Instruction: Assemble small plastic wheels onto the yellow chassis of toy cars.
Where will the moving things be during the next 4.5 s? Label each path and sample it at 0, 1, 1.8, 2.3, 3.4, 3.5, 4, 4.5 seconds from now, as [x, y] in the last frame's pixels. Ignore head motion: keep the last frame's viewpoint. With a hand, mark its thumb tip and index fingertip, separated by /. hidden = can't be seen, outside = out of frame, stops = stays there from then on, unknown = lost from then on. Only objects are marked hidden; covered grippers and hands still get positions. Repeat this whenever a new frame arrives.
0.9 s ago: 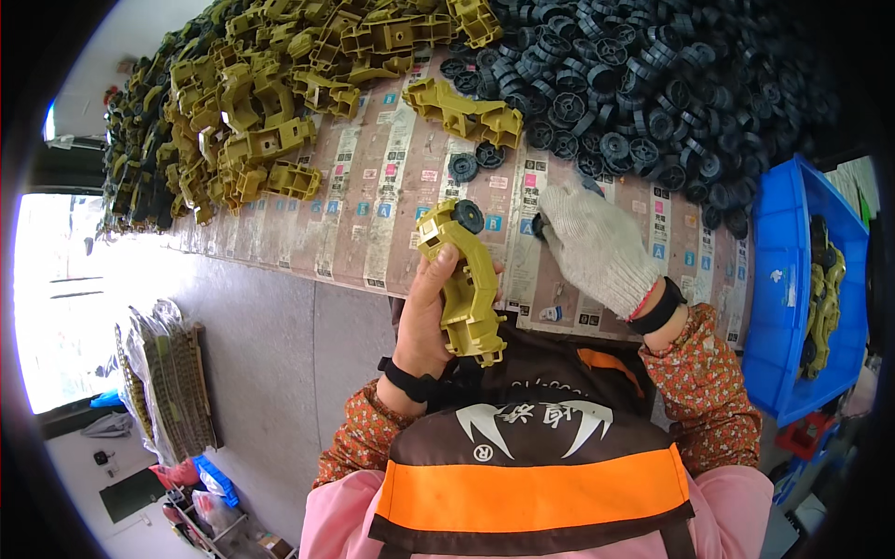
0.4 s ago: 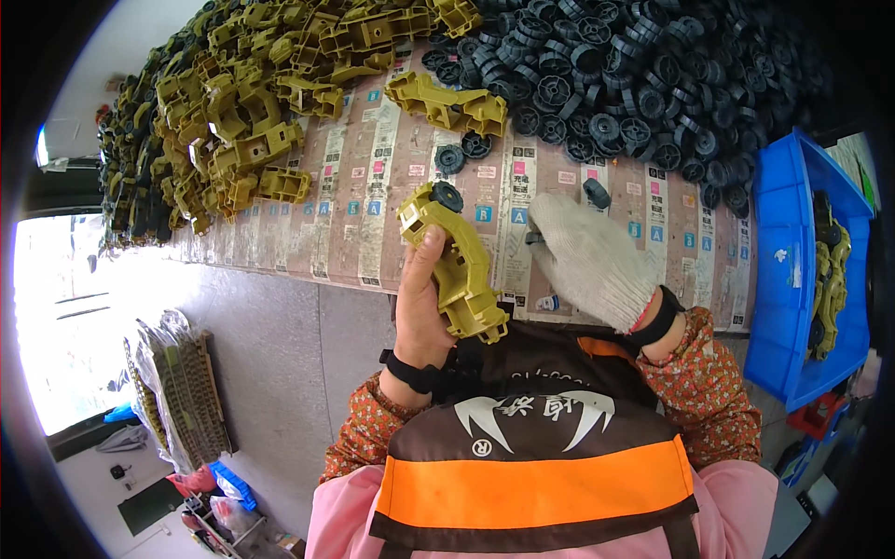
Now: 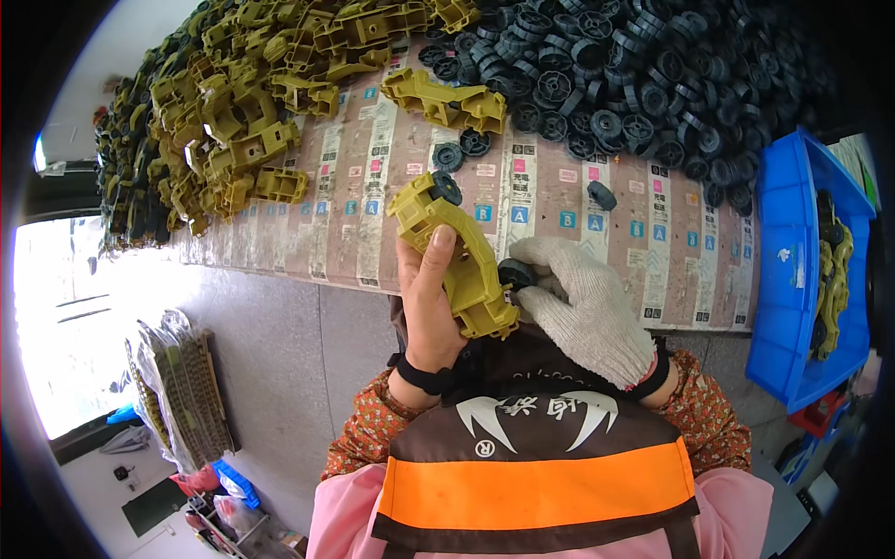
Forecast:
yellow toy car chassis: [456, 257] [459, 254] [516, 303] [487, 265] [512, 285] [511, 290] [453, 293] [415, 274]
black plastic wheel: [515, 275] [525, 291] hidden hidden hidden hidden hidden hidden
black plastic wheel: [601, 196] [601, 196] [601, 196] [581, 209] [549, 264] [547, 264] [466, 247] [405, 216]
black plastic wheel: [447, 157] [447, 157] [447, 157] [447, 157] [447, 157] [447, 157] [447, 157] [460, 186]
left hand: [445, 229]/[442, 211] [469, 240]/[416, 203] [475, 274]/[498, 222] [476, 247]/[489, 220] [538, 285]/[484, 218] [535, 288]/[480, 219] [464, 277]/[423, 233] [388, 243]/[412, 231]
right hand: [529, 293]/[522, 254] [546, 293]/[526, 274] [573, 307]/[575, 251] [590, 218]/[598, 197] [561, 271]/[550, 243] [557, 268]/[543, 241] [490, 217]/[466, 203] [475, 197]/[457, 176]

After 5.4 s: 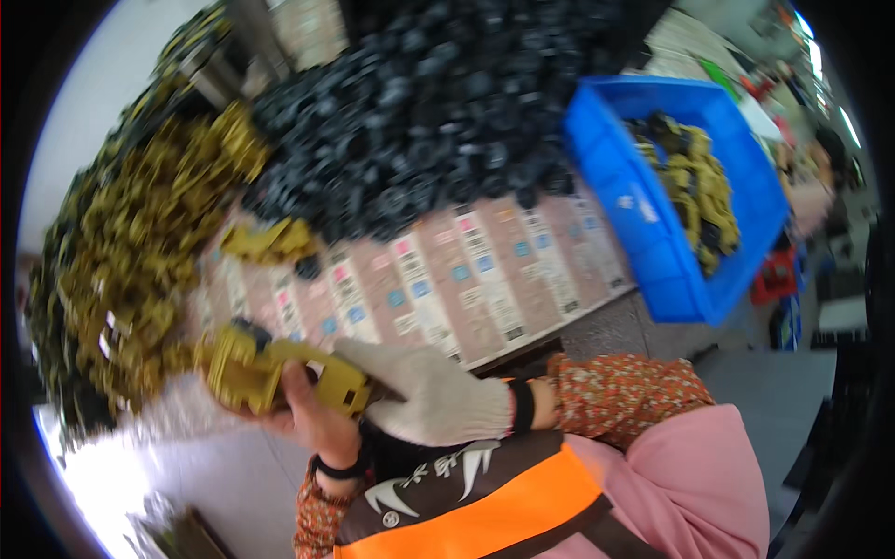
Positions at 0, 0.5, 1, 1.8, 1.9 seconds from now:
yellow toy car chassis: [287, 375] [702, 122] hidden hidden hidden
yellow toy car chassis: [171, 266] [171, 266] [171, 266] [240, 198] [240, 206]
left hand: [276, 367]/[223, 364] [419, 311]/[382, 216] [216, 302]/[215, 288] [259, 216]/[236, 210] [256, 221]/[235, 215]
right hand: [374, 398]/[345, 352] [724, 180]/[743, 149] [747, 181]/[749, 171] [517, 269]/[496, 217] [496, 241]/[477, 184]

